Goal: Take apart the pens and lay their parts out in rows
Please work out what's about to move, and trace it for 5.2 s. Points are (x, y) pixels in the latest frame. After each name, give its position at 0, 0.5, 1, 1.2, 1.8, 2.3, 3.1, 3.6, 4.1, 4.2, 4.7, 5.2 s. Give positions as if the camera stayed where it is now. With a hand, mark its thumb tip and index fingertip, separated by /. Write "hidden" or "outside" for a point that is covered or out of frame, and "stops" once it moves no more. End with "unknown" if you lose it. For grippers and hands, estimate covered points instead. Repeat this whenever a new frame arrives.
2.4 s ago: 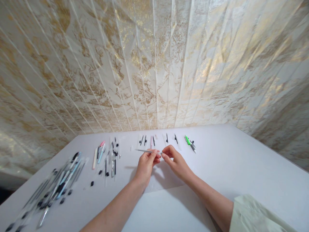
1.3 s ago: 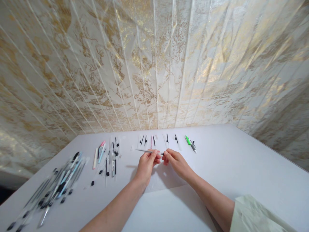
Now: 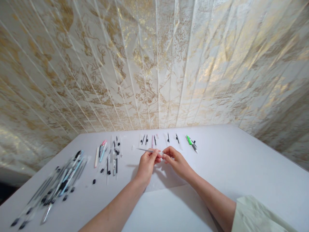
clear pen barrel: (152, 151) (152, 152) (162, 159) (165, 154) (155, 153) (138, 147) hidden hidden (145, 173) (146, 172) hidden hidden
black pen grip ring: (164, 154) (145, 209) stops
black ink refill: (148, 150) (148, 151) (159, 156) (164, 152) (162, 154) (166, 153) (164, 156) (164, 156) (163, 156) (163, 156) (162, 159) (162, 160)
left hand: (159, 149)/(160, 152) (160, 150)/(160, 152) (167, 164)/(168, 167) (166, 160)/(167, 162) (158, 152)/(157, 151) (138, 146)/(137, 144) (160, 157)/(162, 156) (159, 156)/(161, 156) (158, 152)/(157, 153) (158, 151)/(158, 153) (133, 142)/(135, 143) (131, 143)/(133, 143)

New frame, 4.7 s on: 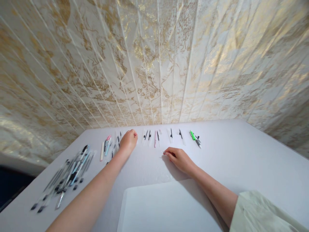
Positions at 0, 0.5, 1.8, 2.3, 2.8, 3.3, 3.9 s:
black pen grip ring: (134, 221) (134, 221) (134, 221) outside (136, 179) (136, 138) (136, 136)
black ink refill: (165, 154) (165, 154) (166, 159) (167, 159) (166, 157) (166, 155) (173, 151)
left hand: (136, 137)/(138, 138) (134, 138)/(136, 138) outside outside (134, 139)/(134, 141) (138, 135)/(135, 136) (173, 154)/(173, 157)
right hand: (167, 153)/(164, 156) (168, 153)/(164, 156) (169, 157)/(166, 158) (169, 156)/(166, 158) (168, 156)/(165, 158) (168, 154)/(165, 158) (170, 144)/(167, 145)

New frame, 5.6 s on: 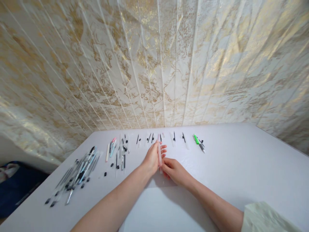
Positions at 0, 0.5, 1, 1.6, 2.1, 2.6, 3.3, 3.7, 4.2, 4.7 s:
clear pen barrel: (160, 156) (141, 147) hidden hidden hidden (139, 141) (139, 141) (139, 141) (139, 141) hidden
black ink refill: (149, 137) (149, 137) (149, 137) (149, 137) (150, 137) (159, 137) (166, 151) (166, 153) (168, 157) (169, 161)
left hand: (159, 142)/(163, 145) (146, 139)/(146, 140) (141, 141)/(142, 140) (149, 142)/(149, 142) (149, 144)/(148, 142) (157, 145)/(156, 147) (164, 149)/(165, 148) (164, 148)/(164, 150) (162, 147)/(162, 149) (153, 144)/(153, 146)
right hand: (160, 165)/(164, 172) (162, 161)/(162, 169) (163, 163)/(162, 169) (163, 163)/(161, 169) (163, 163)/(161, 169) (167, 152)/(165, 154) (167, 154)/(166, 158) (166, 156)/(163, 158) (166, 155)/(164, 160) (165, 156)/(161, 159)

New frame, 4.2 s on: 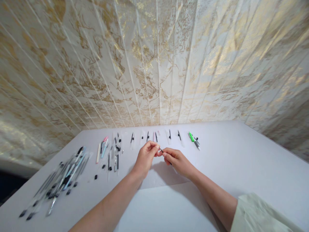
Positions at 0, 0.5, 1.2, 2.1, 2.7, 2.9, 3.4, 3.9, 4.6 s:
black ink refill: (165, 156) (166, 160) (167, 160) (143, 137) (145, 136) stops
black ink refill: (148, 136) (148, 136) (148, 136) (148, 136) (148, 136) (148, 136) (148, 135) (148, 135) (169, 156)
left hand: (159, 145)/(158, 148) (148, 143)/(148, 145) (142, 135)/(144, 137) (149, 143)/(148, 143) (144, 141)/(143, 140) (145, 140)/(145, 140) (147, 141)/(145, 140) (148, 140)/(146, 140) (160, 147)/(160, 148)
right hand: (163, 154)/(160, 159) (162, 155)/(158, 159) (162, 156)/(158, 160) (167, 146)/(163, 150) (167, 146)/(163, 152) (167, 147)/(163, 153) (166, 147)/(162, 153) (165, 149)/(162, 155) (165, 150)/(163, 156)

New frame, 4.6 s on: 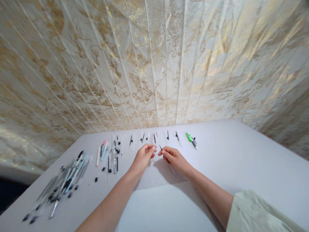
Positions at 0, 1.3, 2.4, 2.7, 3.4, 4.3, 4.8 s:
black ink refill: (166, 157) (161, 161) (149, 140) stops
right hand: (162, 151)/(160, 156) (157, 155)/(160, 164) (159, 154)/(157, 162) (159, 155)/(157, 163) (159, 156)/(157, 162) (158, 166)/(158, 171) (158, 164)/(158, 169)

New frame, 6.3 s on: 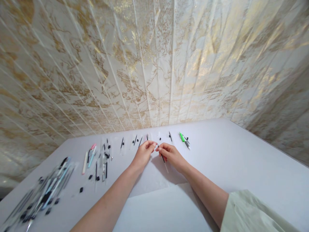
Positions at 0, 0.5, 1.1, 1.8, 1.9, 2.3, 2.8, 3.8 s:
black ink refill: (162, 157) (162, 159) (161, 155) (161, 141) (158, 138) (159, 135) (160, 136) hidden
left hand: (156, 143)/(157, 145) (157, 144)/(156, 146) (157, 146)/(155, 149) (160, 147)/(160, 150) (158, 143)/(158, 146) (157, 141)/(156, 142) (156, 139)/(157, 140) (172, 138)/(170, 137)
right hand: (158, 148)/(158, 152) (157, 151)/(157, 154) (159, 148)/(159, 152) (165, 142)/(163, 145) (165, 142)/(162, 144) (165, 142)/(162, 145) (166, 142)/(162, 145) (161, 154)/(158, 156)

